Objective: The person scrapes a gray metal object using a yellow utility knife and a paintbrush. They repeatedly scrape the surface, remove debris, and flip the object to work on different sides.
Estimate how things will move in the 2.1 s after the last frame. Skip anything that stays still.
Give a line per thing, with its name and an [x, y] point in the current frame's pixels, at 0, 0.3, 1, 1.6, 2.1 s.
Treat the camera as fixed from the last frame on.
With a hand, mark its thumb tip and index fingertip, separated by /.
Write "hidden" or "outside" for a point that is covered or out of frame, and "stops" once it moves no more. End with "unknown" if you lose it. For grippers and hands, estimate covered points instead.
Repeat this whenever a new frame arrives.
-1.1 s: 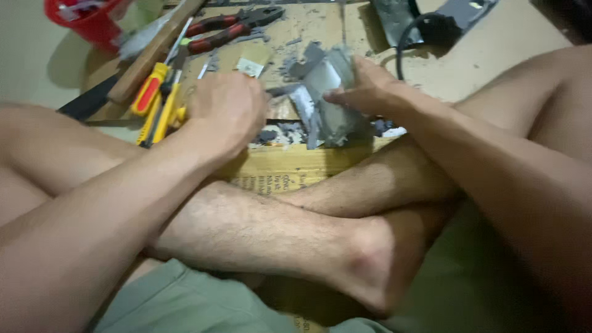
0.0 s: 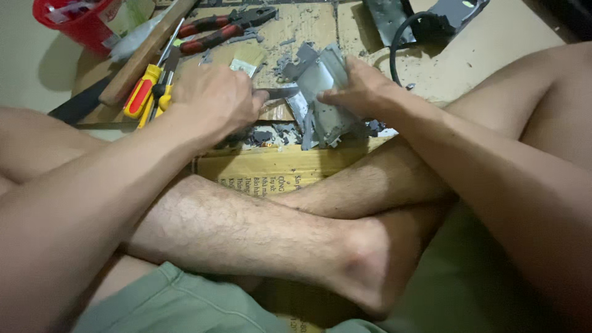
utility knife with dark blade: [273, 93] [266, 93] [261, 99] [255, 92] [258, 104]
left hand: [268, 95]/[226, 116] [258, 94]/[241, 118] [259, 105]/[233, 130] [248, 98]/[240, 109] [248, 111]/[239, 114]
right hand: [319, 96]/[336, 80] [317, 98]/[343, 68] [318, 101]/[348, 62] [318, 99]/[337, 81] [318, 100]/[339, 73]

